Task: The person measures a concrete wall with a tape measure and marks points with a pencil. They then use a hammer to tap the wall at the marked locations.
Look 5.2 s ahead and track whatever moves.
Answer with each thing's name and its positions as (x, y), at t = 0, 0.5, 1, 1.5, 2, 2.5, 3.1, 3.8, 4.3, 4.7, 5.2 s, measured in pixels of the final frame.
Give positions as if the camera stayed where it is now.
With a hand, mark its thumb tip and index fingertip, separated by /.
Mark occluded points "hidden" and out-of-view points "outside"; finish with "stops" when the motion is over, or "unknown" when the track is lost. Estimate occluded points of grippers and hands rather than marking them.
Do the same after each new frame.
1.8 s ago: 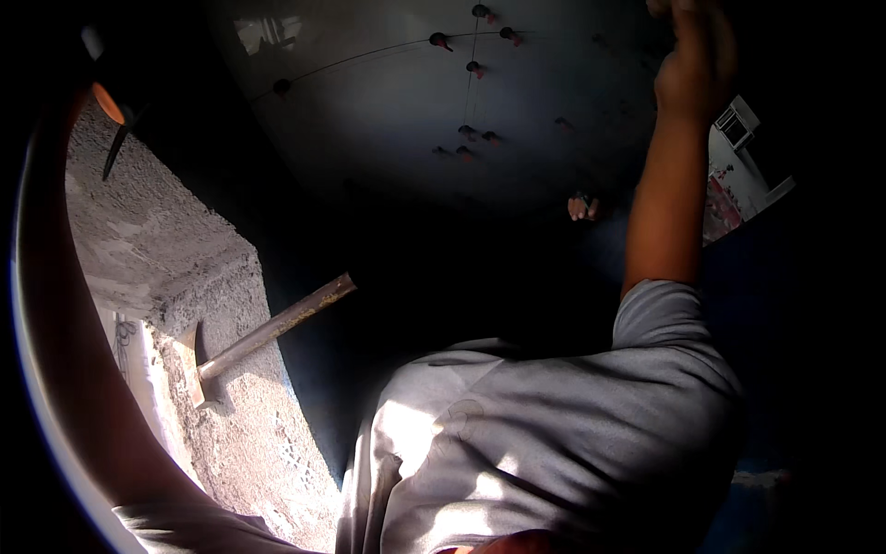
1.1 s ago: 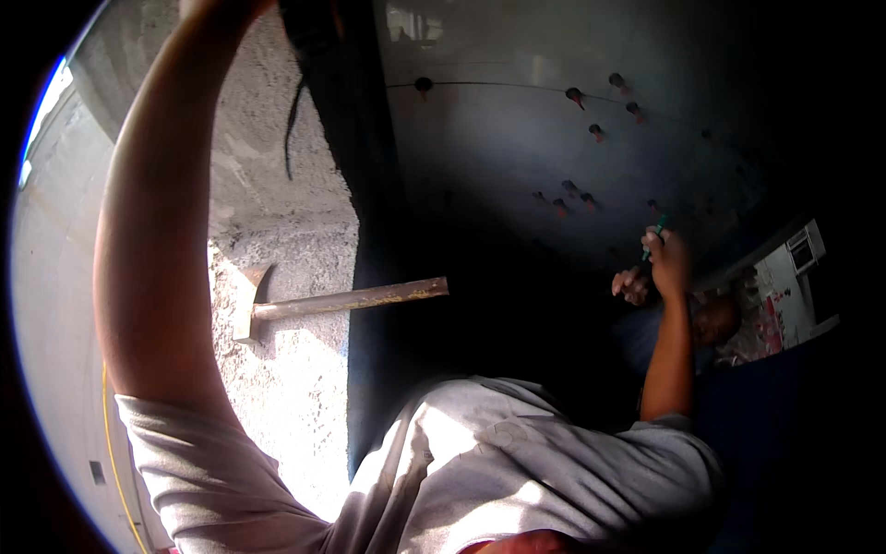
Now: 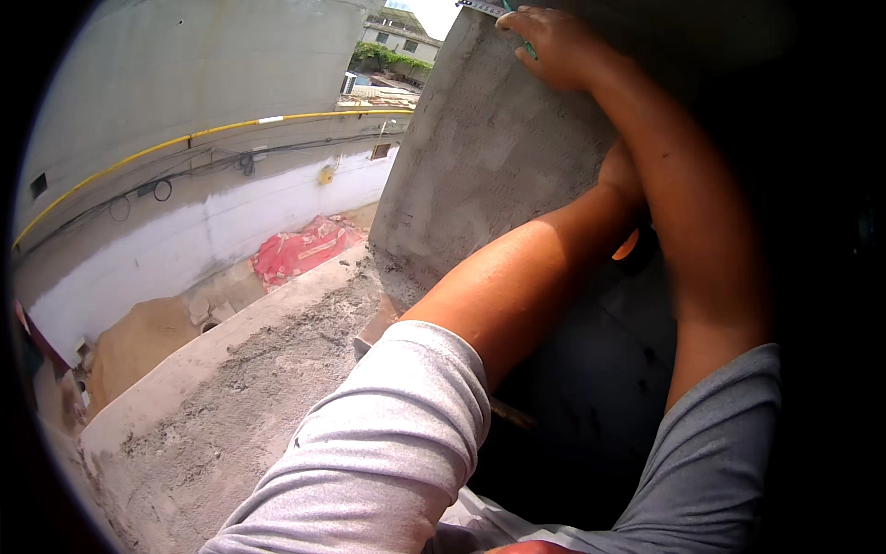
green pencil: (521, 33) (554, 54) (697, 109) (648, 73) (636, 58) (640, 58) (640, 60) (637, 59) (636, 60) (638, 57) (640, 54)
left hand: (658, 186)/(673, 149) (669, 176)/(679, 144) (671, 166)/(681, 128) (663, 170)/(675, 140) stops
right hand: (519, 44)/(500, 19) (542, 54)/(526, 34) (660, 77)/(645, 65) (620, 60)/(615, 53) (613, 51)/(609, 44) stops

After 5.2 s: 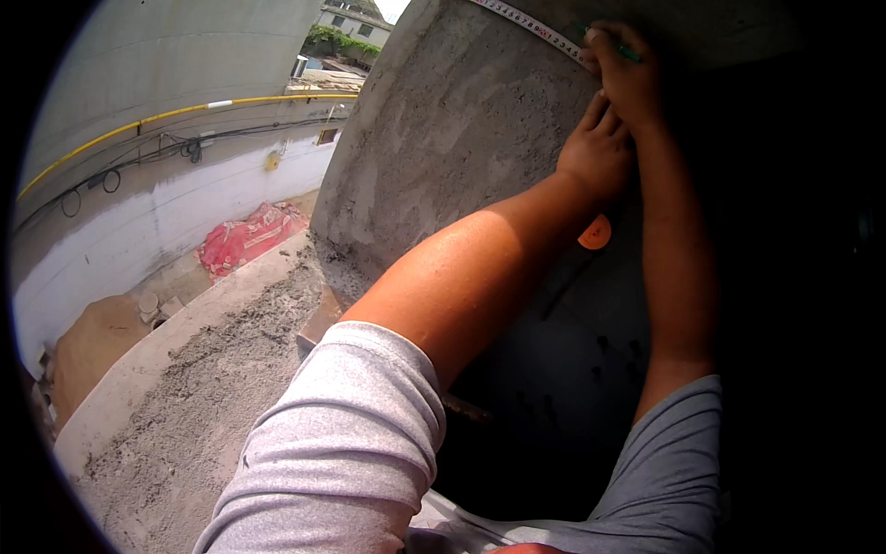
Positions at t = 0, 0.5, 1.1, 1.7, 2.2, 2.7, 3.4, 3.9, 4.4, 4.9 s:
orange and black tape measure: (594, 233) (596, 233) (599, 235) (580, 226) (611, 244) (649, 264) (636, 307) (402, 497) outside hidden
green pencil: (615, 44) (610, 49) (622, 51) hidden hidden hidden (616, 238) (380, 430) outside outside
left hand: (630, 158)/(641, 132) (629, 160)/(641, 134) (629, 160)/(641, 132) (621, 159)/(651, 129) (611, 162)/(650, 128) (603, 157)/(645, 124) (587, 192)/(685, 133) (287, 465)/(313, 427) outside unknown
right hand: (590, 36)/(586, 33) (587, 36)/(584, 33) (604, 35)/(596, 32) (620, 164)/(630, 152) (631, 190)/(634, 174) (654, 213)/(651, 206) (622, 253)/(615, 235) (349, 479)/(329, 470) outside outside

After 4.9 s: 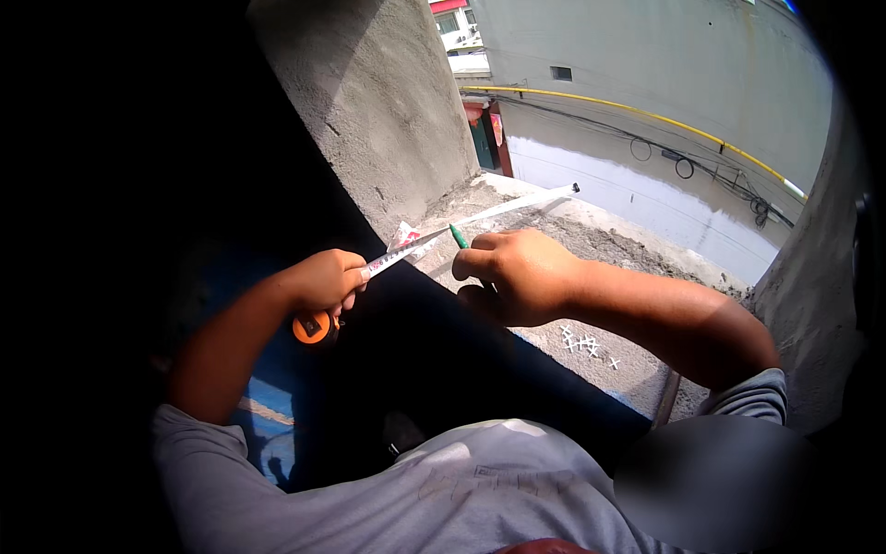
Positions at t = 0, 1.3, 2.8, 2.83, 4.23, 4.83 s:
orange and black tape measure: (313, 325) (164, 193) (335, 139) (336, 135) (322, 139) (309, 149)
green pencil: (464, 245) (365, 61) (363, 6) (364, 5) outside outside
left hand: (368, 273)/(359, 292) (217, 117)/(203, 147) (279, 58)/(266, 73) (280, 56)/(268, 73) (271, 57)/(258, 77) (269, 57)/(257, 78)
right hand: (473, 296)/(470, 275) (345, 89)/(350, 75) (324, 29)/(349, 6) (325, 27)/(351, 5) outside (356, 1)/(353, 1)

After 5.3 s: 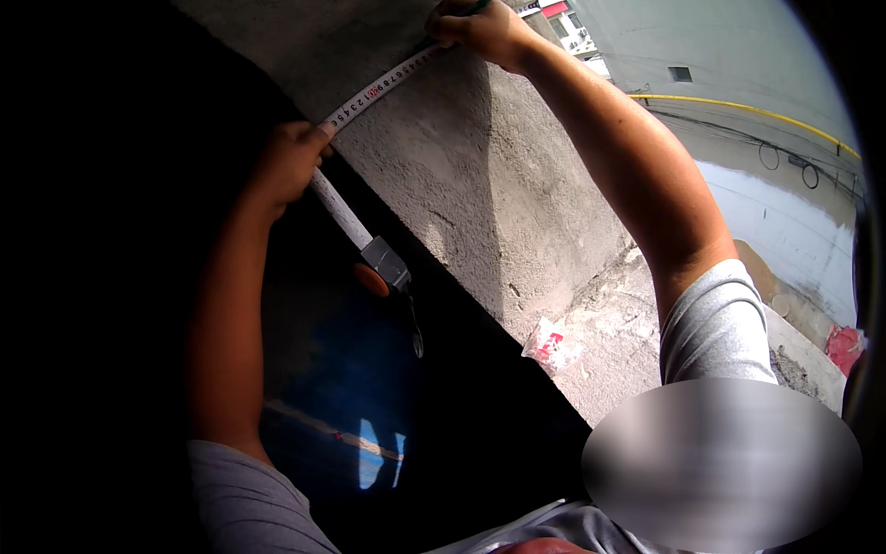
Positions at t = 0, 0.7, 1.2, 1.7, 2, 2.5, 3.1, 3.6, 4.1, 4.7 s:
orange and black tape measure: (382, 267) (385, 267) (394, 262) (414, 245) (392, 262) (418, 276) (500, 386) (454, 418) stops
green pencil: (467, 12) (473, 11) (471, 12) (474, 11) (471, 6) (528, 111) (556, 245) (564, 266) (594, 257) (587, 255)
left hand: (331, 123)/(323, 152) (331, 123)/(322, 151) (331, 124)/(322, 152) (332, 121)/(324, 150) (332, 122)/(324, 152) (368, 132)/(359, 166) (469, 325)/(474, 324) (468, 352)/(468, 361) (469, 359)/(471, 372) (475, 359)/(476, 374)
right hand: (432, 26)/(431, 28) (436, 24)/(432, 25) (437, 27)/(432, 29) (438, 25)/(433, 26) (442, 19)/(436, 21) (502, 72)/(490, 103) (531, 245)/(525, 257) (543, 272)/(544, 289) (584, 232)/(576, 257) (572, 258)/(576, 253)

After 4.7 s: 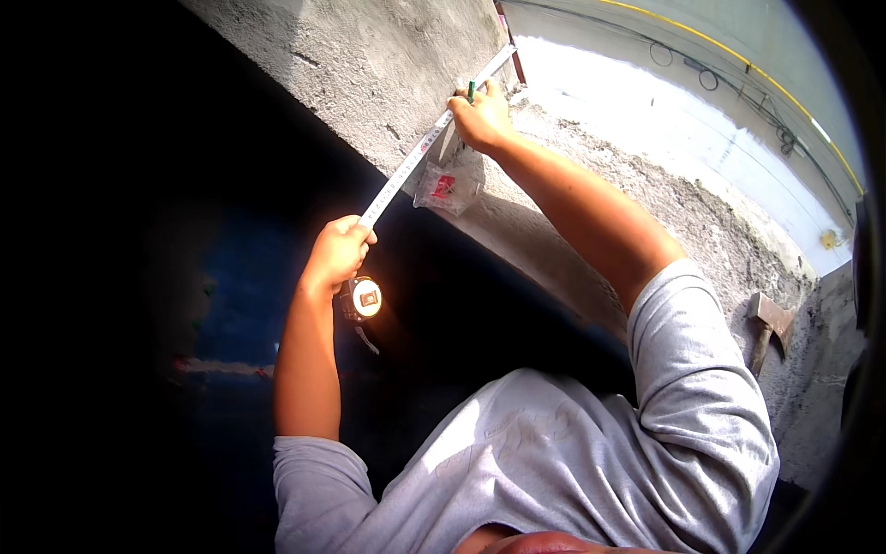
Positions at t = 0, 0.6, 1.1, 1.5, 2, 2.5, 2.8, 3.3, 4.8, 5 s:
orange and black tape measure: (364, 298) (414, 232) (400, 280) (417, 254) (404, 244) (400, 271) (405, 243) (405, 255) (432, 252) (450, 315)
green pencil: (469, 101) (483, 112) (493, 98) (498, 96) (481, 91) (474, 89) (471, 89) (469, 87) outside (550, 9)
left hand: (366, 223)/(371, 239) (389, 173)/(382, 187) (392, 183)/(387, 195) (396, 176)/(389, 188) (391, 174)/(394, 191) (389, 175)/(393, 192) (388, 175)/(393, 191) (389, 176)/(393, 191) (414, 154)/(419, 180) (411, 160)/(422, 189)
right hand: (454, 104)/(457, 102) (463, 99)/(462, 99) (474, 90)/(475, 94) (479, 90)/(480, 96) (462, 77)/(456, 96) (452, 95)/(453, 99) (449, 96)/(450, 98) (448, 93)/(447, 97) outside outside

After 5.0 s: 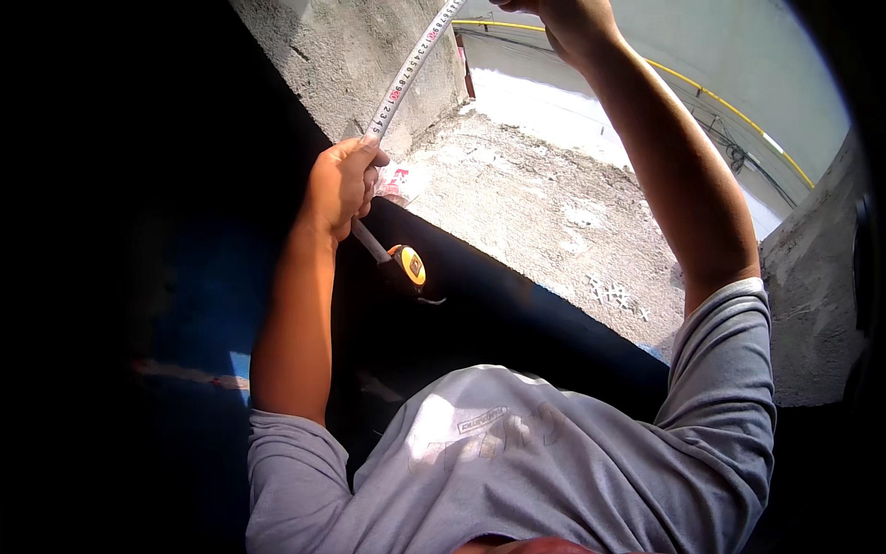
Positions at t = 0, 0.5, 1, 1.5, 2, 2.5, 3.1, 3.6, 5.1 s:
orange and black tape measure: (406, 267) (528, 329) (644, 439) (599, 484) (581, 478) (688, 515) (726, 468) (718, 497) (709, 490)
green pencil: (503, 18) (673, 97) (841, 360) (637, 519) (599, 508) (666, 540) (709, 535) (780, 399) (806, 320)
left hand: (383, 128)/(389, 154) (504, 159)/(528, 194) (714, 311)/(710, 351) (718, 364)/(718, 402) (677, 357)/(684, 396) (756, 396)/(744, 427) (765, 393)/(752, 422) (763, 433)/(747, 456) (761, 438)/(734, 457)
right hand: outside outside (845, 338)/(843, 295) (648, 494)/(649, 459) (575, 492)/(612, 480) (660, 499)/(690, 511) (712, 502)/(744, 495) (781, 379)/(789, 364) (798, 318)/(804, 317)

